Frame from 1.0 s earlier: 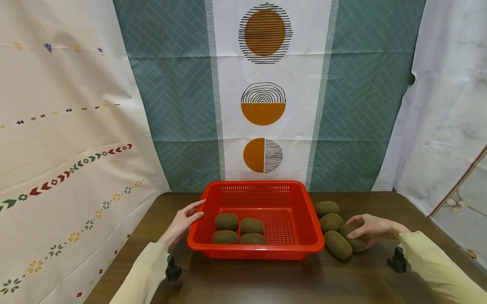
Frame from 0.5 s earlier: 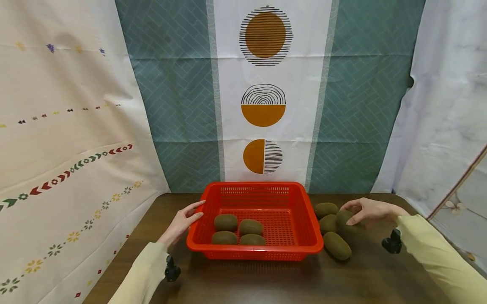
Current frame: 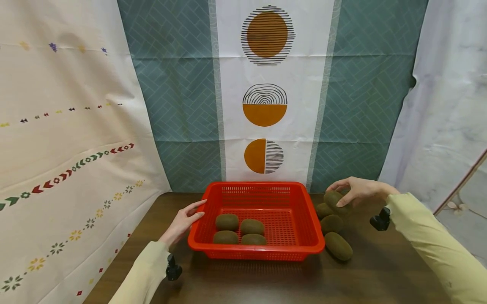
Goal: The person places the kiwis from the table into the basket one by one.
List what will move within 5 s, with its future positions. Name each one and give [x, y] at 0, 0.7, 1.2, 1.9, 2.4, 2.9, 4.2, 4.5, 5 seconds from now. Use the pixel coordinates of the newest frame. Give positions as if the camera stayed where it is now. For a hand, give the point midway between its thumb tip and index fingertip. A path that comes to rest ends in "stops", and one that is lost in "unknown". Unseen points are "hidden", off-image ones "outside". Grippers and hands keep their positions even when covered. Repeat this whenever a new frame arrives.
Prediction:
brown kiwi: [336, 201] [294, 190] [271, 198] [259, 210] [254, 214] stops
right hand: [331, 199] [288, 187] [265, 196] [252, 207] [248, 211] [249, 208] [298, 182] [315, 189] [329, 200]

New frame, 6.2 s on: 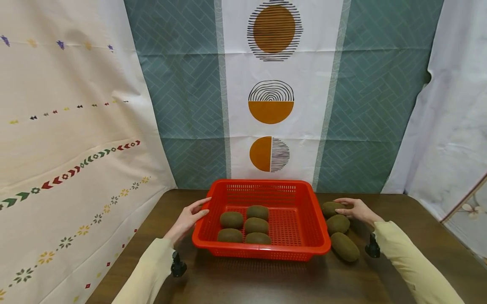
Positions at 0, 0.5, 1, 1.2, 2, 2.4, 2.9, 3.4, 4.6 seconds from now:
brown kiwi: [333, 209] [336, 204] [335, 197] [329, 193] [288, 187] [280, 195] [280, 205] [281, 211] [281, 214]
right hand: [334, 206] [337, 201] [336, 195] [329, 190] [288, 184] [278, 193] [278, 201] [277, 206] [278, 187]

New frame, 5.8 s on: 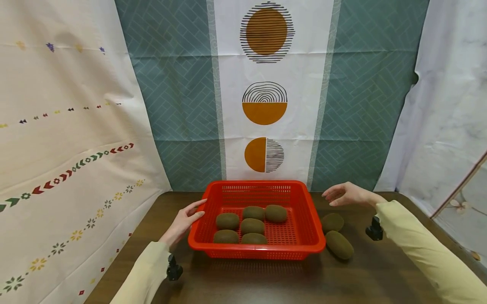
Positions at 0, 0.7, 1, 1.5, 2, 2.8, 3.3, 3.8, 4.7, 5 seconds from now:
brown kiwi: [333, 222] [332, 221] [332, 222] [331, 216] [331, 199] [295, 191] [277, 204] [273, 213] [276, 221] [275, 223]
right hand: [326, 200] [329, 221] [329, 222] [330, 214] [331, 197] [293, 188] [273, 203] [270, 209] [271, 218] [271, 220]

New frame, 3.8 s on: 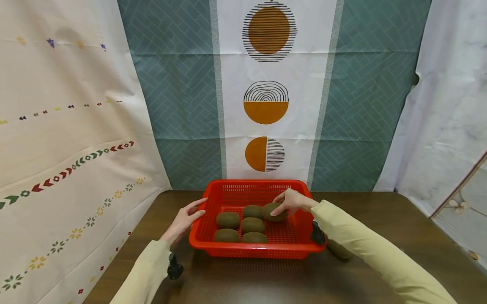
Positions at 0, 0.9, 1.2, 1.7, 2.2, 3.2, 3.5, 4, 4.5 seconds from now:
brown kiwi: [275, 212] [277, 220] stops
right hand: [271, 209] [272, 218] [271, 219] [273, 213] [284, 195] [324, 201] [333, 215] [335, 232] [331, 237]

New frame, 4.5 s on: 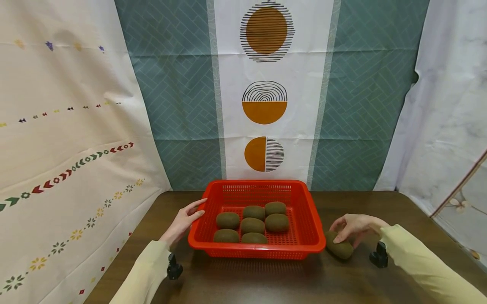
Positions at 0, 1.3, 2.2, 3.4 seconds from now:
large brown kiwi: [339, 244] [332, 212] [280, 225] [281, 238]
right hand: [331, 236] [325, 206] [274, 221] [273, 242]

